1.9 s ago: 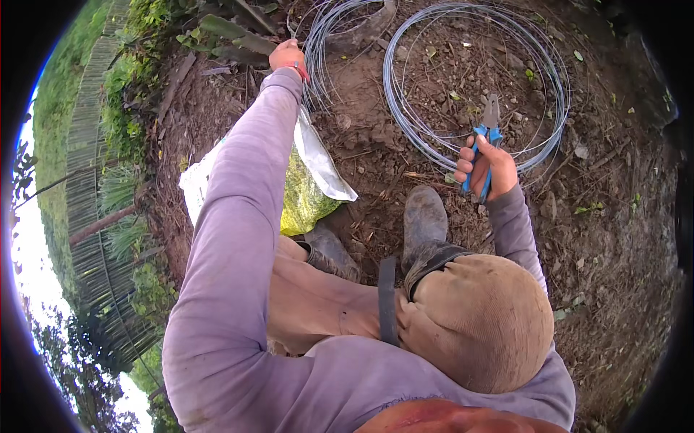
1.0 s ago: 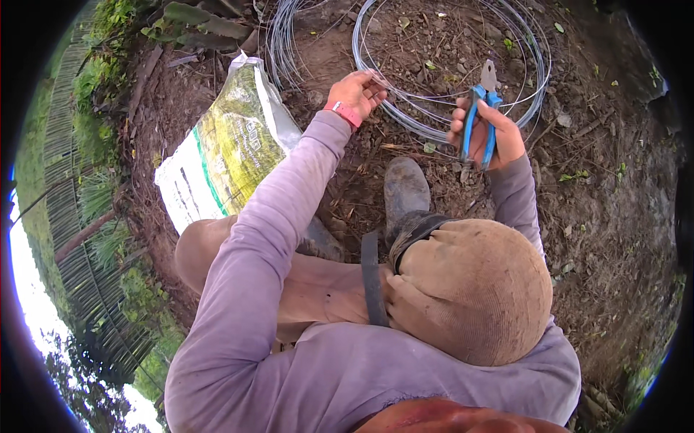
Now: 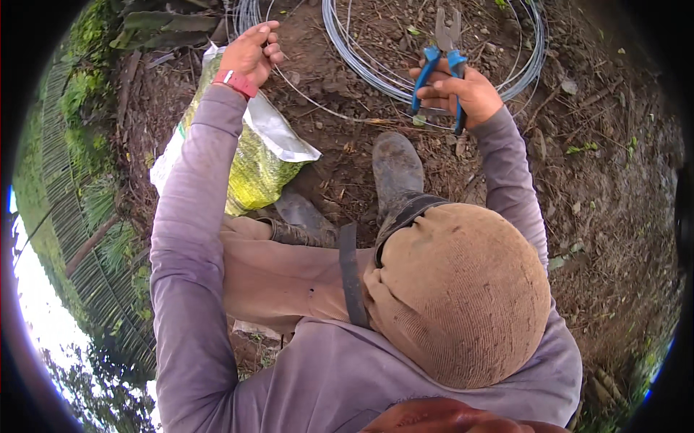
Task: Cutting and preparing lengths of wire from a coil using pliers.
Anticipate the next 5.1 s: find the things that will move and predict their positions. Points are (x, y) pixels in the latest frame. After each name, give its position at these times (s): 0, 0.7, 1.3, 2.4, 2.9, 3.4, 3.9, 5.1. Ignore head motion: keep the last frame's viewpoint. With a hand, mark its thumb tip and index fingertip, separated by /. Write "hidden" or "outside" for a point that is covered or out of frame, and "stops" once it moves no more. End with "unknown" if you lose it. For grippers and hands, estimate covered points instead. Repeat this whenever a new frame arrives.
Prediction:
blue-handled pliers: (445, 56) (318, 13) (306, 7) (338, 21) (356, 36) (357, 32) (355, 32) outside
length of steel wire: (284, 78) (248, 61) (257, 68) outside hidden hidden hidden hidden
left hand: (268, 24)/(278, 20) (245, 71)/(258, 68) (257, 72)/(270, 69) outside (435, 106)/(492, 124) unknown
right hand: (439, 81)/(425, 63) (320, 26)/(335, 21) (329, 31)/(350, 29) (343, 32)/(352, 20) (358, 46)/(368, 35) (355, 43)/(368, 20) (353, 40)/(364, 21) outside

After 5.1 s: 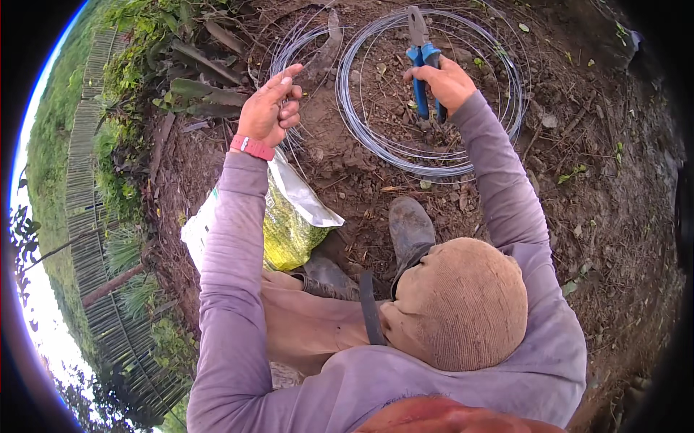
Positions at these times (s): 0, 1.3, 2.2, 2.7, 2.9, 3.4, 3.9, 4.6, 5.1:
blue-handled pliers: (422, 54) (415, 29) (354, 108) (412, 93) (446, 66) (459, 50) (466, 54) (433, 70) (365, 107)
length of steel wire: (304, 67) (316, 82) hidden hidden hidden hidden hidden hidden hidden
length of steel wire: hidden hidden (419, 26) (328, 45) (332, 51) (338, 64) (342, 72) (271, 52) hidden
left hand: (287, 77)/(300, 66) (304, 97)/(320, 87) (408, 32)/(412, 42) (323, 55)/(336, 56) (326, 60)/(338, 61) (330, 75)/(348, 76) (337, 84)/(353, 84) (271, 56)/(261, 53) (465, 90)/(462, 90)
right hand: (419, 71)/(415, 68) (417, 52)/(426, 57) (362, 119)/(369, 101) (404, 104)/(404, 100) (433, 75)/(441, 79) (447, 47)/(446, 58) (449, 54)/(451, 67) (423, 81)/(435, 74) (374, 116)/(377, 96)

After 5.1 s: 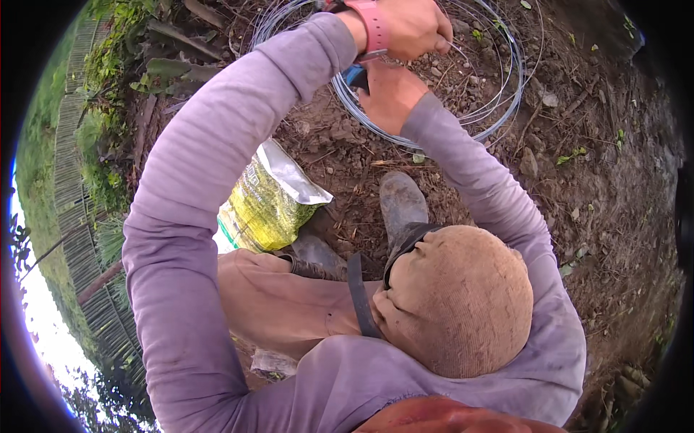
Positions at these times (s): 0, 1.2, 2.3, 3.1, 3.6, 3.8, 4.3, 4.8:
blue-handled pliers: (354, 76) (463, 68) (476, 83) (481, 80) (506, 89) (513, 91) (506, 89) (488, 101)
length of steel wire: (460, 52) outside (242, 15) (223, 45) hidden hidden hidden hidden
length of steel wire: hidden hidden hidden hidden hidden (365, 106) (295, 106) (274, 133)
left hand: (466, 60)/(462, 59) outside outside (222, 61)/(226, 58) (336, 86)/(336, 92) (340, 84)/(345, 86) (262, 54)/(271, 54) (237, 22)/(247, 22)
right hand: (364, 86)/(367, 65) (456, 70)/(445, 72) (458, 81)/(457, 89) (468, 80)/(464, 82) (504, 93)/(488, 89) (513, 93)/(493, 86) (491, 95)/(476, 88) (484, 108)/(495, 93)

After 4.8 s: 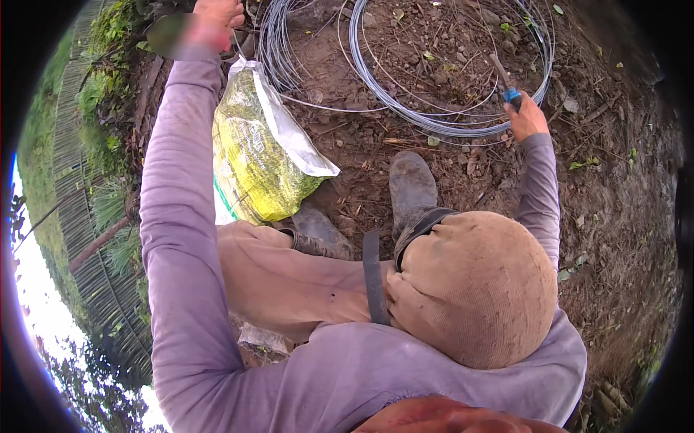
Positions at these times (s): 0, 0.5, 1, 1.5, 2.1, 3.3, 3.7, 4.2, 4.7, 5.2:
blue-handled pliers: (511, 95) (490, 92) (384, 149) (382, 81) (390, 17) (429, 4) (401, 45) (360, 88) (371, 104) (454, 6)
length of steel wire: (287, 99) (298, 107) (299, 76) (259, 102) (286, 73) (271, 51) (280, 3) hidden hidden hidden
length of steel wire: hidden hidden hidden hidden hidden hidden hidden outside (313, 12) (327, 4)
left hand: outside outside (315, 0)/(323, 1) (264, 97)/(282, 89) (286, 93)/(303, 87) (266, 73)/(274, 70) outside outside outside (319, 18)/(333, 17)
right hand: (506, 101)/(519, 88) (484, 109)/(479, 92) (389, 171)/(385, 156) (385, 97)/(373, 95) (384, 34)/(392, 9) (412, 12)/(431, 1) (399, 61)/(412, 44) (373, 103)/(363, 73) (379, 129)/(362, 118) (451, 30)/(451, 16)

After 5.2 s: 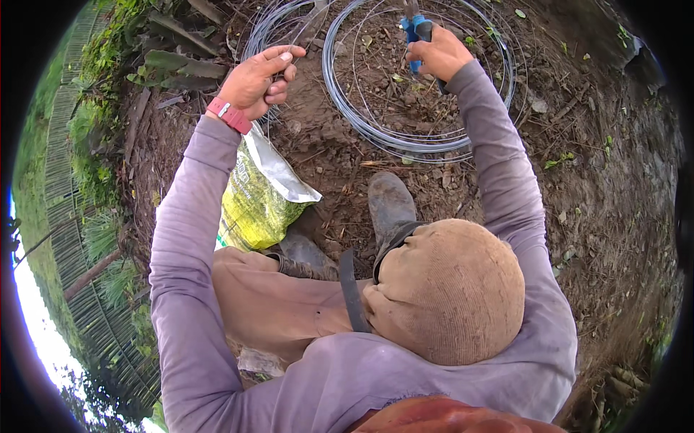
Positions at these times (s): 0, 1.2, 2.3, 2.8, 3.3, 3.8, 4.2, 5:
blue-handled pliers: (415, 27) (433, 32) (367, 90) (412, 34) (419, 35) (423, 36) (419, 51) (346, 90)
length of steel wire: (297, 39) (256, 53) hidden hidden hidden hidden hidden hidden
length of steel wire: hidden hidden (303, 25) (305, 41) (305, 52) (292, 51) (244, 44) hidden
left hand: (290, 53)/(303, 51) (249, 66)/(256, 69) (308, 17)/(320, 24) (301, 49)/(315, 54) (300, 61)/(321, 60) (289, 60)/(303, 59) (234, 47)/(243, 43) (412, 41)/(419, 50)
right hand: (414, 51)/(414, 37) (422, 38)/(437, 32) (367, 108)/(358, 95) (397, 46)/(409, 42) (404, 37)/(400, 40) (412, 43)/(420, 44) (405, 60)/(417, 55) (357, 99)/(351, 72)

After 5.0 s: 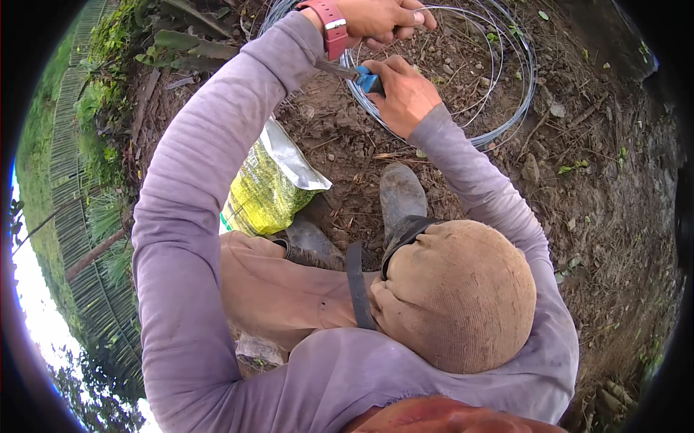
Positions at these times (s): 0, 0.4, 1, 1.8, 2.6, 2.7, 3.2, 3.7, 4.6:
blue-handled pliers: (365, 78) (391, 86) (480, 42) (493, 52) (507, 58) (499, 54) (475, 60) (519, 49) (424, 93)
length of steel wire: (436, 9) (341, 9) outside (336, 14) (252, 14) (250, 17) (281, 31) hidden hidden
length of steel wire: hidden hidden hidden hidden hidden hidden hidden (430, 123) (324, 115)
left hand: (438, 33)/(444, 42) outside (336, 1)/(351, 4) (323, 21)/(338, 20) (245, 28)/(253, 23) (247, 31)/(253, 27) (277, 37)/(270, 35) (484, 146)/(480, 148) (312, 66)/(313, 56)
right hand: (377, 88)/(371, 60) (388, 106)/(373, 89) (466, 40)/(466, 40) (481, 49)/(473, 51) (489, 52)/(487, 63) (481, 50)/(479, 62) (454, 63)/(455, 71) (507, 65)/(490, 51) (423, 106)/(414, 98)

